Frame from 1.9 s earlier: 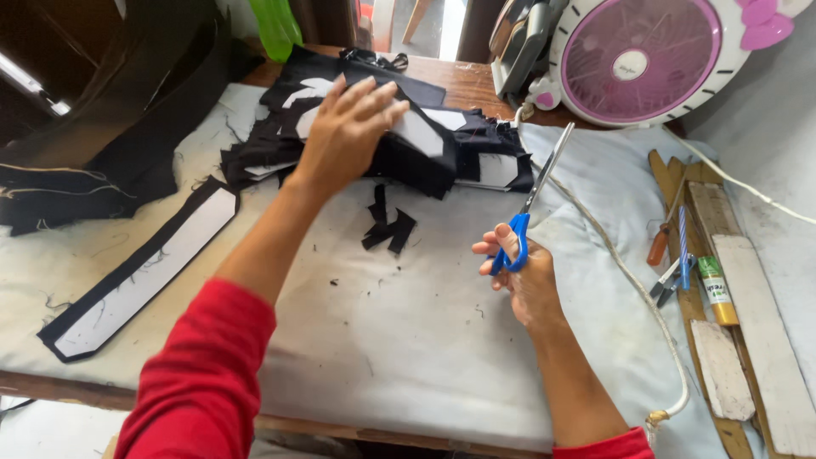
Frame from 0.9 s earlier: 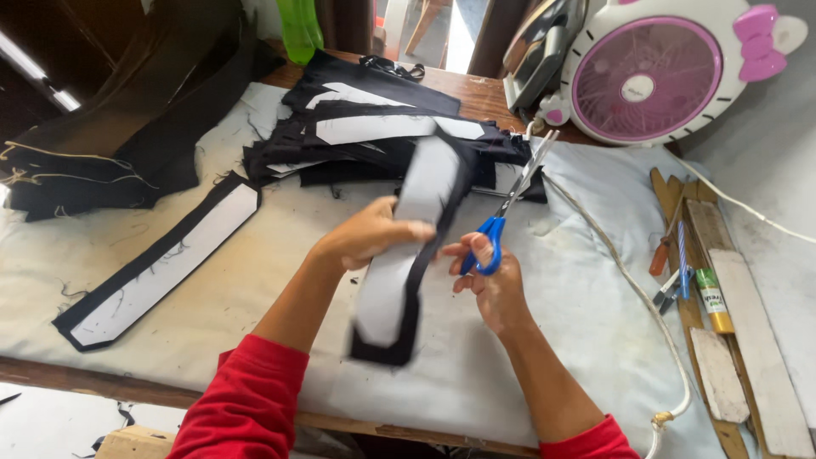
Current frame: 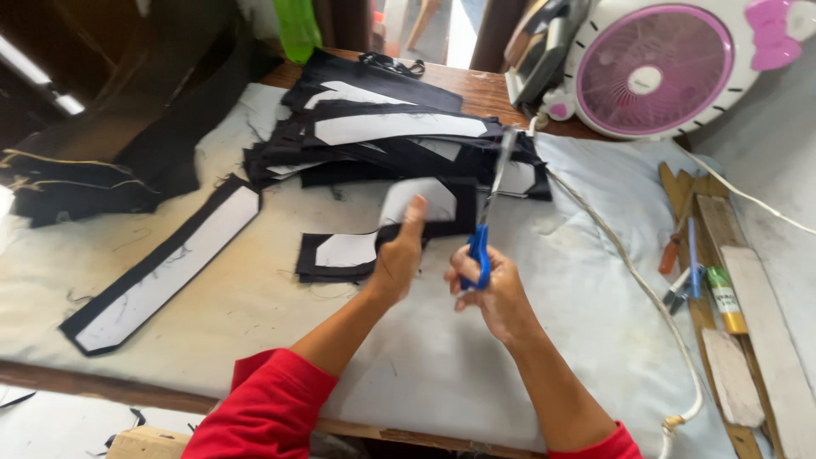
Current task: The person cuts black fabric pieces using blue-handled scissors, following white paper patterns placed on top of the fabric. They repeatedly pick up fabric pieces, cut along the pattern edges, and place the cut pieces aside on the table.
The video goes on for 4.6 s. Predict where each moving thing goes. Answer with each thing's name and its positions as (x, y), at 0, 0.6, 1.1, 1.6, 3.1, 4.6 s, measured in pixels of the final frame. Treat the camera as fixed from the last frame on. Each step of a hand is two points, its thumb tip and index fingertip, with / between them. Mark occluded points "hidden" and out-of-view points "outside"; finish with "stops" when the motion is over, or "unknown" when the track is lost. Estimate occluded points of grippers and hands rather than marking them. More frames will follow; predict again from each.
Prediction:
blue-handled scissors: (485, 223) (417, 268) (428, 268) stops
black fabric strip with white pattern: (389, 223) (323, 200) (350, 208) (348, 209) (349, 210) (342, 196)
left hand: (426, 199)/(421, 219) (352, 196)/(360, 194) (395, 211)/(395, 205) (392, 210)/(398, 203) (396, 211)/(400, 202) (387, 204)/(390, 202)
right hand: (453, 259)/(457, 267) (417, 312)/(411, 326) (431, 309)/(423, 328) (426, 312)/(427, 329) (416, 311)/(428, 336) (426, 309)/(423, 334)

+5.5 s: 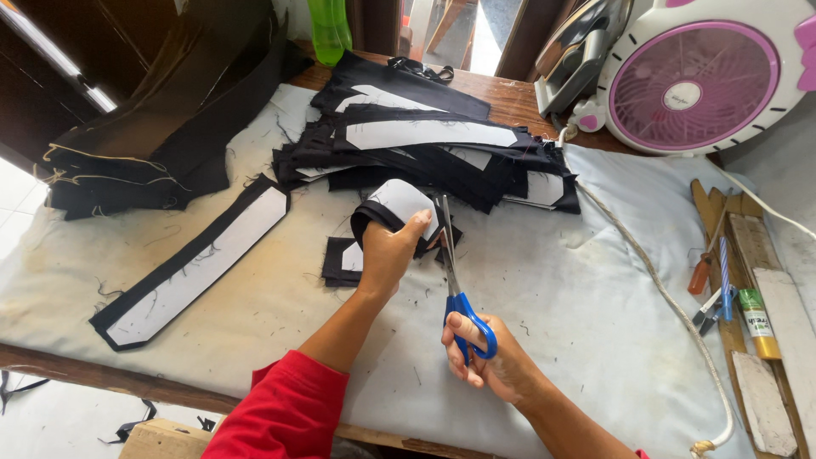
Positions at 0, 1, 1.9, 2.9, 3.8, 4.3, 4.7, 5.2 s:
blue-handled scissors: (454, 291) (453, 291) (513, 253) (538, 251) (454, 287) (464, 283) stops
black fabric strip with white pattern: (377, 210) (379, 210) (446, 289) (421, 244) (385, 247) (395, 251) stops
left hand: (427, 219)/(428, 225) (430, 220)/(431, 219) (462, 390)/(441, 367) (448, 244)/(464, 241) (403, 240)/(431, 223) (413, 247)/(419, 231) (417, 247)/(418, 239) (413, 245)/(410, 235)
right hand: (450, 321)/(448, 351) (442, 326)/(449, 355) (506, 282)/(475, 291) (487, 283)/(500, 281) (452, 329)/(433, 346) (461, 318)/(445, 341) (461, 317)/(444, 342) (468, 316)/(444, 342)

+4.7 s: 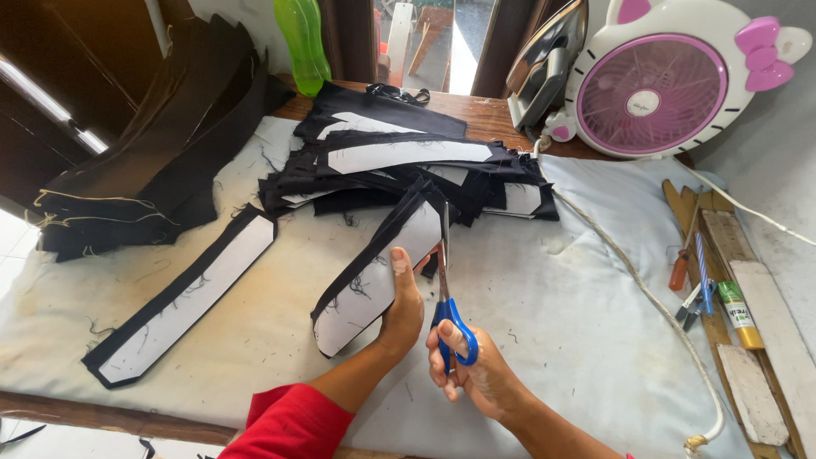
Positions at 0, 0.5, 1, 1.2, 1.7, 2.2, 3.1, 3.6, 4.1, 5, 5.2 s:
black fabric strip with white pattern: (377, 268) (376, 266) (375, 266) (375, 266) (375, 266) (357, 247) (352, 250) (347, 251) stops
left hand: (396, 263)/(400, 255) (392, 262)/(393, 252) (392, 260)/(397, 244) (391, 259)/(396, 247) (392, 259)/(393, 247) (383, 251)/(390, 236) (411, 244)/(431, 259) (411, 244)/(415, 238) (416, 250)/(420, 257) (413, 246)/(416, 251) (418, 253)/(415, 258)

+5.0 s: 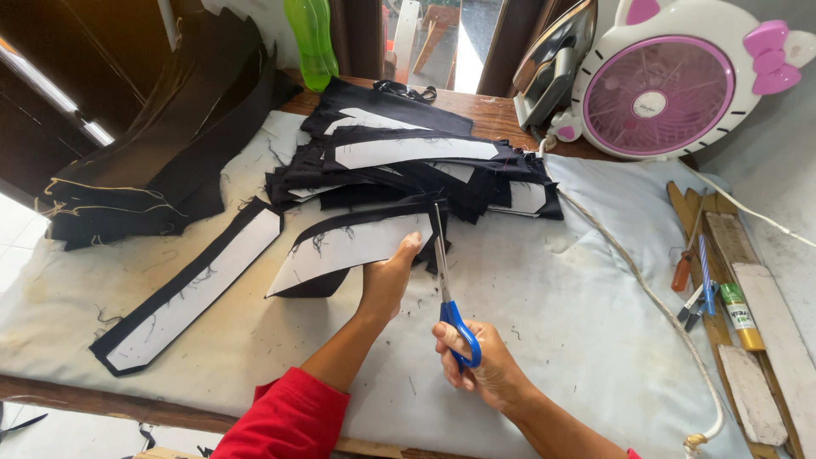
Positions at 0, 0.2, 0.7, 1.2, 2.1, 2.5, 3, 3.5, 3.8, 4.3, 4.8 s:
blue-handled scissors: (446, 296) (450, 294) (451, 295) (456, 295) (426, 320) (426, 320) (431, 312) (462, 285) (507, 258) (523, 251) (508, 255)
black fabric strip with white pattern: (351, 245) (352, 245) (355, 248) (357, 246) (313, 212) (312, 213) (230, 217) (157, 227) stops
black fabric strip with white pattern: (416, 149) (416, 149) (416, 149) (416, 149) (416, 149) (416, 149) (416, 149) (416, 149) (416, 149) (420, 145) (376, 191)
left hand: (420, 242)/(423, 247) (425, 249)/(422, 254) (424, 254)/(418, 215) (423, 256)/(420, 216) (368, 219)/(374, 215) (369, 222)/(376, 219) (253, 215)/(255, 224) (247, 180)/(292, 189) (412, 158)/(407, 166) (399, 154)/(401, 161) (363, 186)/(372, 192)
right hand: (436, 333)/(445, 359) (441, 330)/(445, 355) (440, 328)/(447, 355) (443, 329)/(451, 358) (422, 358)/(441, 382) (422, 359)/(441, 382) (427, 351)/(442, 376) (456, 317)/(463, 345) (498, 281)/(491, 308) (509, 275)/(500, 302) (494, 278)/(489, 304)

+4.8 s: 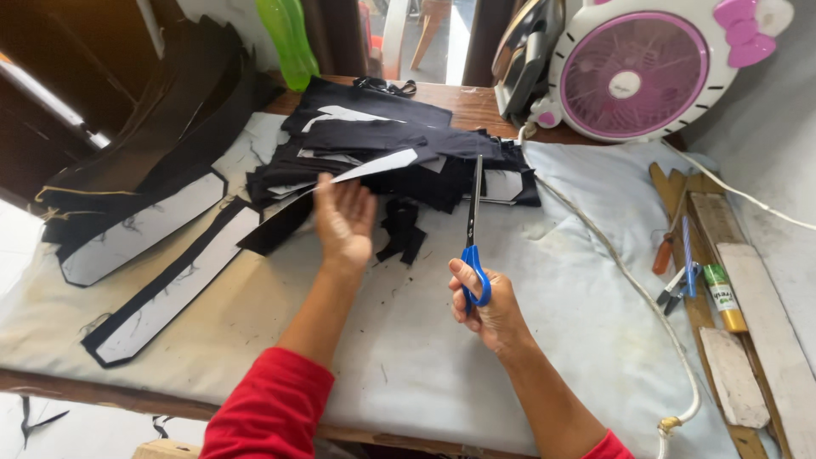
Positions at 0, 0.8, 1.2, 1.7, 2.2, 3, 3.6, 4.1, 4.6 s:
blue-handled scissors: (471, 242) (459, 248) (457, 248) (511, 240) (467, 243) (402, 293) (398, 298) stops
black fabric strip with white pattern: (338, 185) (330, 175) (336, 162) (385, 314) (352, 291) (311, 277) (320, 284) stops
left hand: (324, 181)/(341, 187) (373, 222)/(340, 162) (312, 171)/(316, 161) (387, 275)/(412, 291) (437, 267)/(451, 289) (362, 233)/(389, 257) (368, 248)/(380, 243) (364, 248)/(395, 258) (363, 249)/(400, 264)
right hand: (456, 265)/(455, 292) (445, 273)/(448, 301) (443, 274)/(441, 297) (479, 261)/(481, 267) (437, 282)/(439, 291) (404, 328)/(393, 351) (399, 335)/(388, 359) (395, 332)/(388, 362) (389, 334)/(387, 364)

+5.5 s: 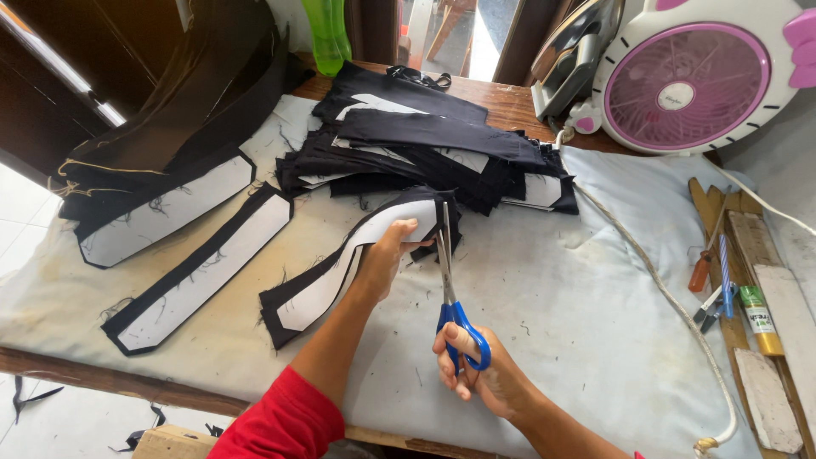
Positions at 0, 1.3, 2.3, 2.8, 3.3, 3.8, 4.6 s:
blue-handled scissors: (449, 297) (452, 298) (462, 293) (463, 295) (535, 247) stops
black fabric strip with white pattern: (351, 264) (353, 265) (368, 251) (368, 251) (436, 263) (468, 289) (409, 284)
left hand: (415, 230)/(437, 229) (418, 236)/(435, 234) (432, 255)/(445, 261) (433, 257)/(430, 268) (455, 303)/(461, 303) (488, 292)/(486, 292) (442, 269)/(467, 250)
right hand: (446, 332)/(438, 361) (439, 334)/(444, 364) (449, 326)/(451, 357) (448, 327)/(453, 360) (531, 264)/(492, 282) (486, 283)/(496, 286) (519, 267)/(508, 284)

